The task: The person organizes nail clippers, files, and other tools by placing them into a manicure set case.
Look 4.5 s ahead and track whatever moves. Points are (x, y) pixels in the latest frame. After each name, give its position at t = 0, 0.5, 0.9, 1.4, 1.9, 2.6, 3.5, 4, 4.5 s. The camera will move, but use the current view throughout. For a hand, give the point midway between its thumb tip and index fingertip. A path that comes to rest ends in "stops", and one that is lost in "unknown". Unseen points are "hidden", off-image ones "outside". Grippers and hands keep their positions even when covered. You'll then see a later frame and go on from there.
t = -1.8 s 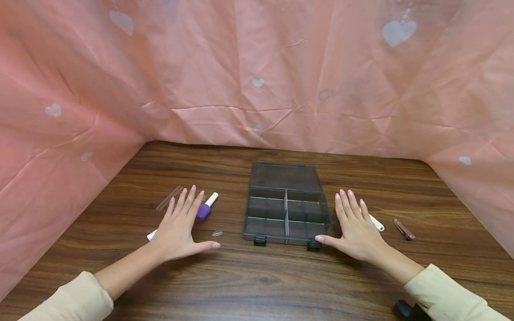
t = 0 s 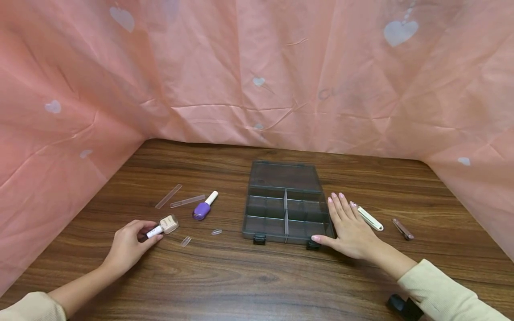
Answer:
beige nail polish bottle with white cap: (165, 226) (164, 226) (165, 226) (167, 224) (173, 215) (192, 211) (223, 205) (241, 203) (255, 199)
left hand: (163, 231) (162, 232) (161, 231) (163, 228) (168, 218) (187, 214) (218, 207) (236, 203) (251, 199)

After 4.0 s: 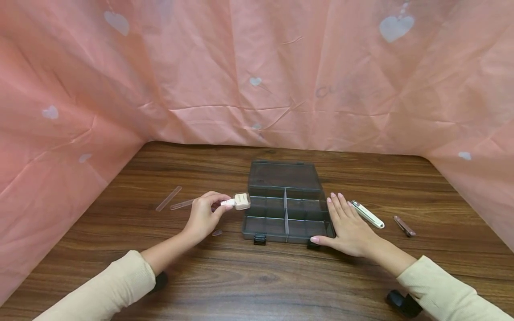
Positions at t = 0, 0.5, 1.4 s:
beige nail polish bottle with white cap: (238, 202) (252, 198) (268, 197)
left hand: (235, 204) (251, 199) (267, 196)

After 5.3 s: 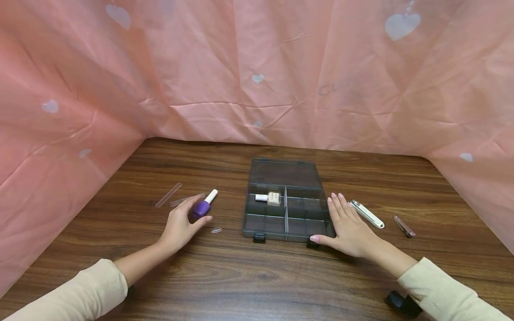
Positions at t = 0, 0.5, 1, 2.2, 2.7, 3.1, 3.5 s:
purple nail polish bottle with white cap: (205, 204) (205, 204) (205, 203) (204, 206) (210, 201) (217, 198) (228, 196)
left hand: (211, 207) (205, 211) (206, 211) (201, 211) (208, 206) (214, 203) (225, 200)

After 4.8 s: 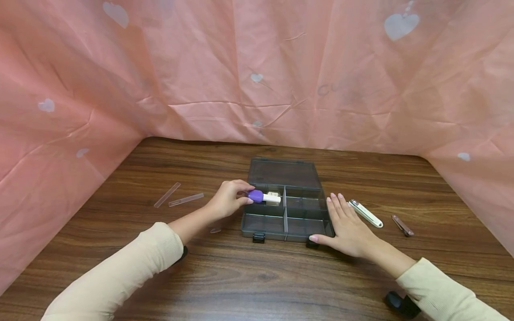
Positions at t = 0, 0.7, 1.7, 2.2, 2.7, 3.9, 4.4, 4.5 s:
left hand: (259, 194) (263, 198) (259, 192) (251, 194) (240, 202) (201, 204) (188, 203) (185, 205)

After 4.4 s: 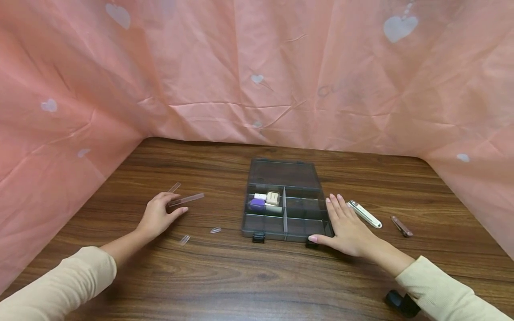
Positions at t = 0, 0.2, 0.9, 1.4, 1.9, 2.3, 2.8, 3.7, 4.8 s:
clear glass nail file: (187, 200) (187, 200) (187, 200) (187, 200) (188, 199) (188, 198) (196, 193) (213, 198) (253, 212)
left hand: (188, 203) (185, 205) (179, 205) (177, 207) (177, 204) (178, 201) (185, 196) (202, 202) (243, 211)

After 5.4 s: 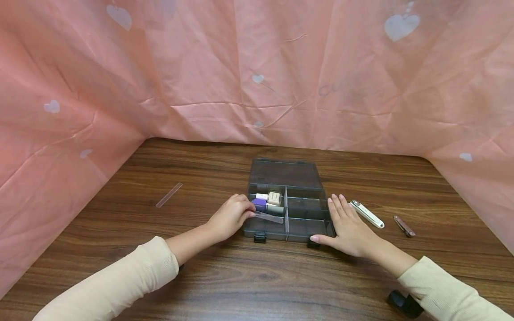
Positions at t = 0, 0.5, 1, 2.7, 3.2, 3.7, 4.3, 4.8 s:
left hand: (260, 214) (259, 217) (259, 214) (218, 206) (203, 204) (191, 203) (172, 201) (164, 204)

